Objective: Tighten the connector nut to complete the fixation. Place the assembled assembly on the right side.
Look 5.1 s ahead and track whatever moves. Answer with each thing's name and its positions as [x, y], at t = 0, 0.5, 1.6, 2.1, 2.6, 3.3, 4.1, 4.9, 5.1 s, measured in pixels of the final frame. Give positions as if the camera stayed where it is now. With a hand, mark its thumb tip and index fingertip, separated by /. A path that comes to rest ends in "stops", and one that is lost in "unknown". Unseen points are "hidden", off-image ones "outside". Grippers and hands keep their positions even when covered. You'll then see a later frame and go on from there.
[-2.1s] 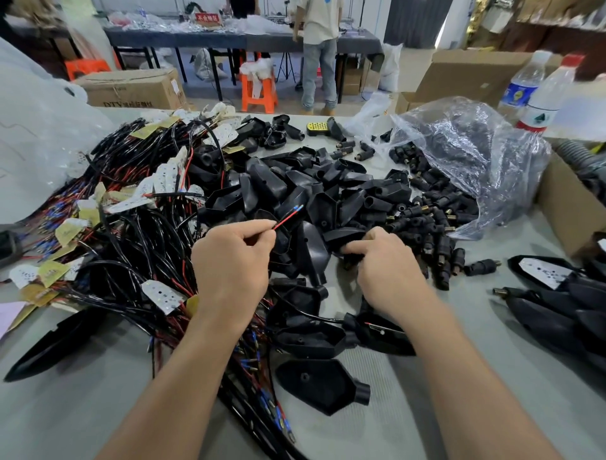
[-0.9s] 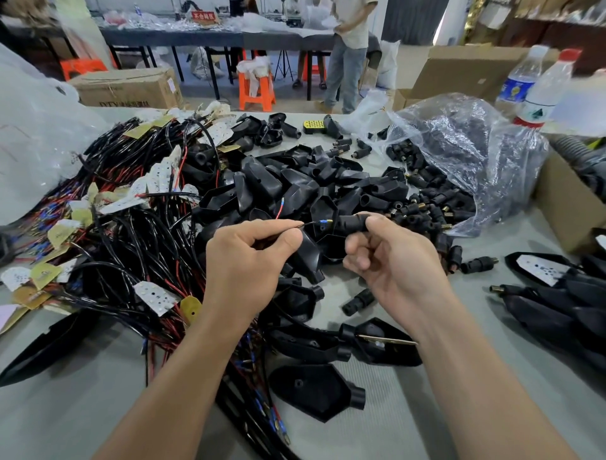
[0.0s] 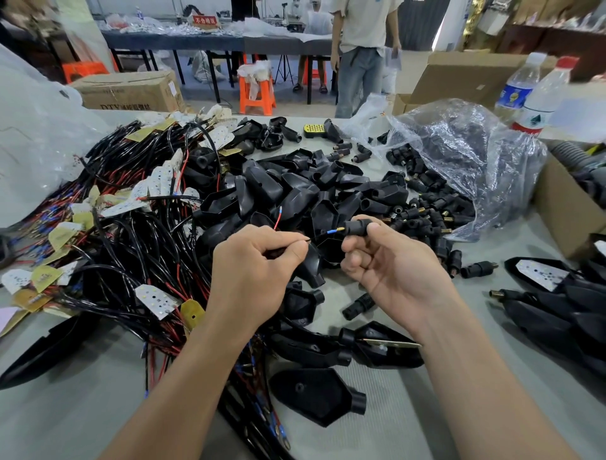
black connector with brass tip: [358, 228] [341, 239] [342, 252] [332, 247] [344, 236] [337, 244] [329, 248] stops
black cable with LED board: [284, 313] [289, 322] [291, 309] [282, 296] [302, 294] [323, 298] stops
black lamp housing: [383, 346] [383, 346] [383, 346] [383, 346] [377, 356] [390, 375] [396, 387] stops
left hand: [304, 241]/[311, 237] [316, 251]/[321, 250] [321, 262]/[320, 252] [270, 223]/[282, 209] [300, 236]/[308, 230] [290, 250]/[296, 264] [303, 256]/[311, 250] [316, 248]/[308, 244] [322, 256]/[311, 256]
right hand: [364, 226]/[346, 221] [351, 234]/[335, 227] [357, 236]/[328, 239] [353, 232]/[329, 240] [363, 228]/[341, 226] [358, 232]/[338, 234] [348, 235]/[330, 240] [349, 228]/[335, 230] [348, 230]/[333, 231]

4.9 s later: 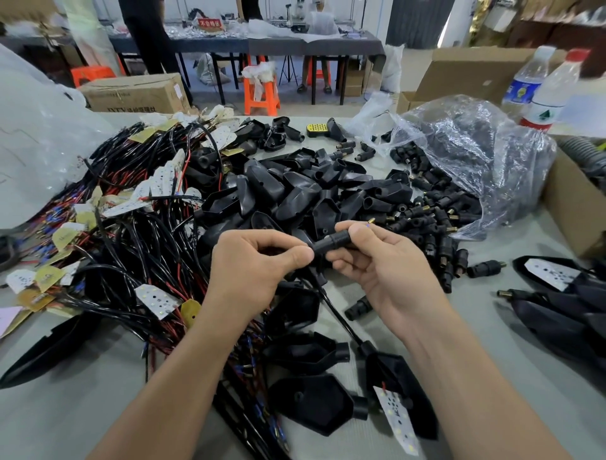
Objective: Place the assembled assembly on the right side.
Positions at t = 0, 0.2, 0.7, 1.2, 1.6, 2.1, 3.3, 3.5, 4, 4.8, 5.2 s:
black connector with brass tip: [332, 242] [332, 245] [329, 251] [342, 250] [342, 243] [357, 231] [355, 243] [353, 247] [351, 255] [349, 261] [352, 246]
black cable with LED board: [327, 299] [324, 299] [324, 311] [334, 292] [352, 206] [389, 198] [403, 223] [404, 225] [414, 237] [421, 238] [416, 228]
black lamp housing: [398, 391] [399, 394] [396, 404] [395, 389] [348, 337] [322, 273] [307, 262] [303, 262] [310, 269] [312, 274] [315, 260]
left hand: [315, 247]/[307, 243] [322, 256]/[310, 256] [328, 261]/[336, 252] [346, 263]/[349, 288] [336, 256]/[355, 277] [356, 287]/[347, 243] [319, 275]/[337, 246] [321, 268]/[336, 244] [316, 259]/[332, 250] [318, 278]/[335, 247] [317, 255]/[323, 239]
right hand: [349, 227]/[335, 229] [348, 229]/[332, 231] [349, 230]/[333, 228] [365, 150]/[353, 155] [408, 138]/[394, 149] [364, 225]/[355, 217] [358, 245]/[351, 232] [354, 249]/[349, 236] [363, 252]/[355, 244] [351, 264]/[343, 253] [346, 251]/[344, 234]

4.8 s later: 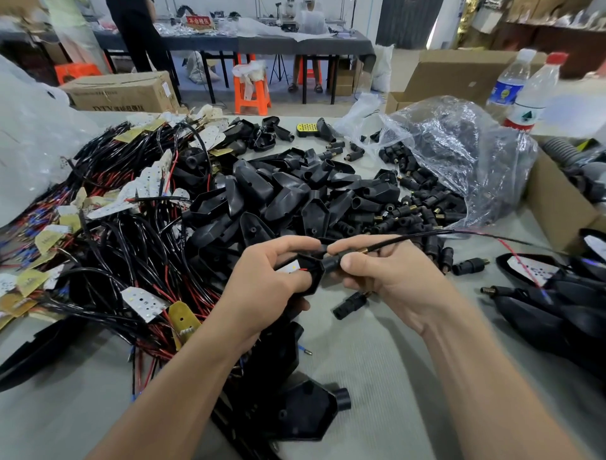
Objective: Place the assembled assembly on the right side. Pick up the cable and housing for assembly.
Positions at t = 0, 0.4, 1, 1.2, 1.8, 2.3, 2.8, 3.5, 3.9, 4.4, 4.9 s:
black connector with brass tip: [337, 261] [339, 246] [349, 238] [352, 236] [409, 253] [478, 260] [534, 266] stops
black cable with LED board: [402, 238] [399, 228] [408, 221] [418, 203] [603, 260] outside [561, 277] stops
black lamp housing: [301, 274] [303, 260] [305, 251] [313, 254] [355, 258] [490, 249] stops
black lamp housing: hidden hidden hidden hidden hidden [330, 257] [300, 263] [268, 243] [282, 236] [118, 212] [116, 223]
black cable with LED board: [184, 320] [184, 320] [184, 320] [184, 320] [184, 320] [184, 320] [184, 320] [184, 320] [184, 320] [185, 324] [207, 291]
left hand: [306, 278]/[323, 247] [305, 256]/[311, 239] [292, 244]/[295, 238] [307, 252]/[317, 250] [332, 247]/[348, 251] [310, 266]/[332, 265] [307, 278]/[302, 238] [257, 244]/[270, 215] [273, 227]/[273, 210] [96, 190]/[126, 201] [98, 205]/[132, 221]
right hand: [339, 264]/[331, 253] [334, 250]/[332, 234] [340, 238]/[341, 232] [345, 231]/[343, 226] [382, 241]/[415, 264] [511, 277]/[493, 254] [338, 266]/[351, 245] [301, 269]/[309, 235] [289, 256]/[278, 233] [151, 287]/[180, 295] [195, 245]/[201, 244]

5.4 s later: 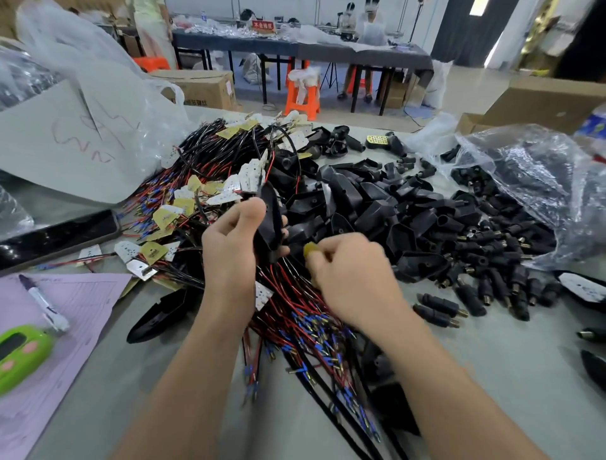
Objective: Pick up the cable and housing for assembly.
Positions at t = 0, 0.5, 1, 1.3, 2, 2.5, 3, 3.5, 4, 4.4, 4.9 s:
black lamp housing: [269, 224] [358, 254] [356, 216] [351, 219] [394, 255] [373, 257] [411, 251] [422, 257] [433, 251] [456, 252] [440, 251]
black cable with LED board: [312, 256] [359, 254] [365, 240] [386, 242] [498, 228] [484, 235] [491, 250] [478, 249] [480, 243] [427, 243] [410, 244]
left hand: [261, 201]/[282, 213] [347, 227]/[379, 250] [342, 200]/[377, 220] [338, 206]/[365, 208] [400, 238]/[410, 257] [390, 230]/[381, 229] [401, 255]/[429, 256] [384, 247]/[397, 254] [382, 253]/[407, 254] [347, 239]/[362, 225] [349, 237]/[347, 222]
right hand: [309, 250]/[316, 275] [421, 157]/[404, 158] [358, 274]/[359, 265] [383, 279]/[384, 286] [439, 235]/[439, 233] [424, 246]/[421, 250] [424, 251]/[427, 246] [428, 264]/[424, 241] [424, 253]/[434, 226] [440, 267]/[458, 235] [435, 269]/[448, 236]

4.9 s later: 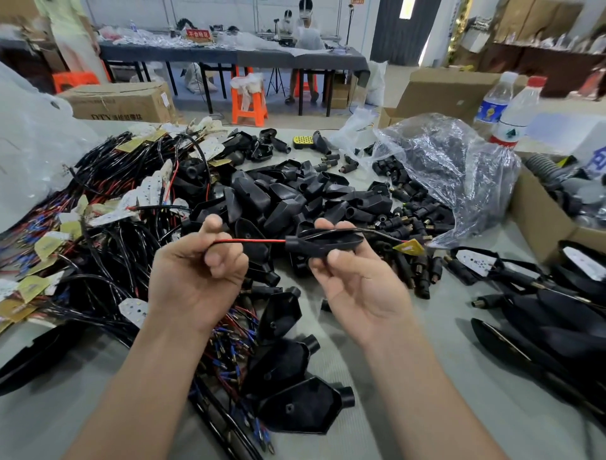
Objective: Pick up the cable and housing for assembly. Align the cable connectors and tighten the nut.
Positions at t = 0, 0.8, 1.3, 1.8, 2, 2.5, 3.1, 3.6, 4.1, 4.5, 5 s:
black lamp housing: [327, 244] [307, 250] [308, 257] [335, 251] [340, 256] [334, 284] [330, 280] [302, 274] [280, 301] [276, 341] [276, 328]
black cable with LED board: [298, 241] [277, 241] [282, 248] [258, 230] [247, 233] [247, 243] [238, 251] [250, 206] [251, 211] [331, 269] [351, 287]
left hand: [224, 242]/[222, 227] [267, 238]/[284, 227] [276, 242]/[284, 231] [234, 227]/[244, 222] [222, 227]/[224, 218] [212, 222]/[237, 222] [207, 224]/[214, 211] [295, 252]/[303, 237] [278, 249]/[294, 248] [308, 314]/[318, 325] [295, 293]/[317, 280]
right hand: [323, 263]/[334, 228] [328, 244]/[315, 235] [310, 260]/[310, 229] [338, 250]/[336, 230] [342, 256]/[340, 236] [355, 288]/[328, 278] [321, 292]/[330, 289] [313, 266]/[310, 271] [308, 255]/[295, 259] [323, 241]/[298, 241] [403, 229]/[383, 230]

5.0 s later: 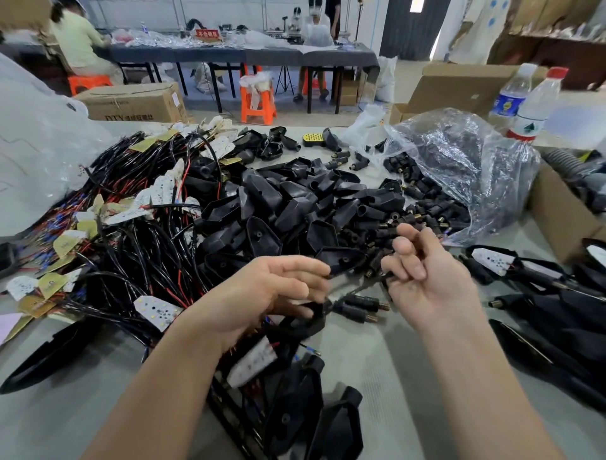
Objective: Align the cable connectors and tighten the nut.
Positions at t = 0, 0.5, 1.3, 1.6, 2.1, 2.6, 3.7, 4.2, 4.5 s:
black lamp housing: [289, 327] [259, 377] [253, 397] [247, 405] [246, 398] [244, 402] [248, 415] stops
black cable with LED board: [365, 286] [348, 305] [282, 291] [264, 299] [247, 318] [254, 325] [264, 326] stops
black connector with brass tip: hidden hidden hidden hidden hidden [377, 291] [360, 248] [362, 250] [365, 255]
black lamp housing: [294, 406] [294, 406] [294, 406] [294, 406] [294, 422] [295, 305] stops
black lamp housing: [296, 315] [296, 315] [296, 315] [296, 315] [292, 329] [310, 258] hidden hidden hidden
left hand: [307, 292]/[330, 279] [311, 259]/[319, 246] [250, 230]/[263, 233] [257, 233]/[273, 234] [252, 236]/[269, 238] [269, 255]/[282, 248] [295, 251]/[306, 248] [295, 256]/[305, 255] [297, 260]/[307, 261]
right hand: [418, 228]/[397, 228] [359, 245]/[345, 232] [353, 269]/[345, 272] [337, 283]/[337, 263] [295, 367]/[299, 299] [375, 277]/[371, 270] [357, 263]/[356, 240] [360, 266]/[358, 241] [364, 270]/[362, 244]

